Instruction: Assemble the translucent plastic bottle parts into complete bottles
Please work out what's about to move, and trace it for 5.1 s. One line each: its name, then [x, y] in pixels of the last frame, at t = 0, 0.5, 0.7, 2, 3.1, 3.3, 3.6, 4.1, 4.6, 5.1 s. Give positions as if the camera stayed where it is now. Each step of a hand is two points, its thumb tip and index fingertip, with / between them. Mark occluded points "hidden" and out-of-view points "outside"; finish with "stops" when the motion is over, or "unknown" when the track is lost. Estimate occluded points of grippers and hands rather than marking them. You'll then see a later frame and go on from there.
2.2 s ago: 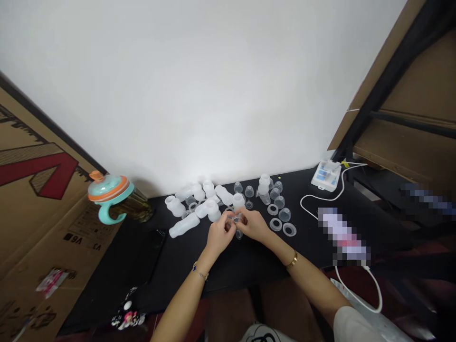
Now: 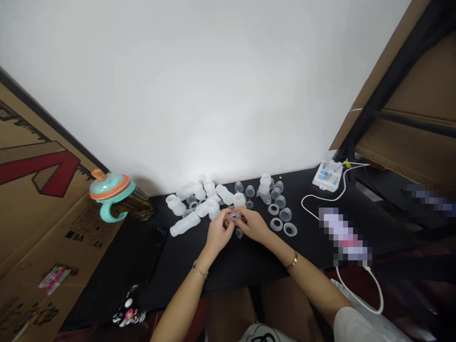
right hand: [236, 218]/[232, 216] [237, 220]/[234, 217] [237, 221]/[234, 217] [236, 218]/[235, 218] [237, 214]/[234, 209] [237, 211]/[234, 207] [235, 212]/[234, 214] [237, 212]/[234, 214] [238, 212]/[237, 212] [242, 207]/[244, 208]

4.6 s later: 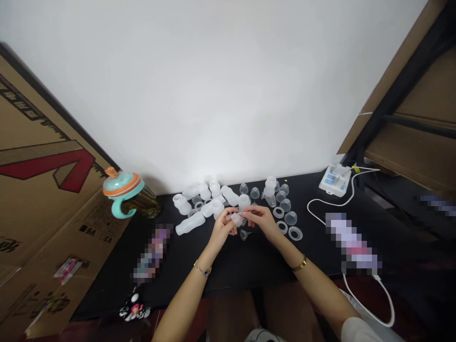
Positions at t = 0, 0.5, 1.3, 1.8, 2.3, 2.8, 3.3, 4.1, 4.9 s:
translucent collar ring with nipple: [238, 219] [247, 216] [256, 219] [257, 218] [257, 216] [257, 216] [257, 216] [257, 216] hidden
clear silicone nipple: [244, 235] [244, 235] [244, 235] [244, 235] [244, 235] [243, 234] [241, 230] [242, 228] [242, 225]
left hand: [239, 218]/[237, 212] [244, 221]/[238, 213] [244, 222]/[242, 220] [243, 223]/[242, 221] [242, 220]/[241, 220] [239, 220]/[239, 219] [233, 225]/[239, 221] [232, 225]/[236, 224] [235, 221]/[235, 221]
right hand: [243, 213]/[242, 214] [247, 209]/[249, 210] [257, 214]/[257, 215] [259, 215]/[257, 215] [254, 204]/[256, 208] [238, 236]/[242, 236] [241, 232]/[243, 232] [241, 231]/[243, 228] [246, 226]/[242, 225]

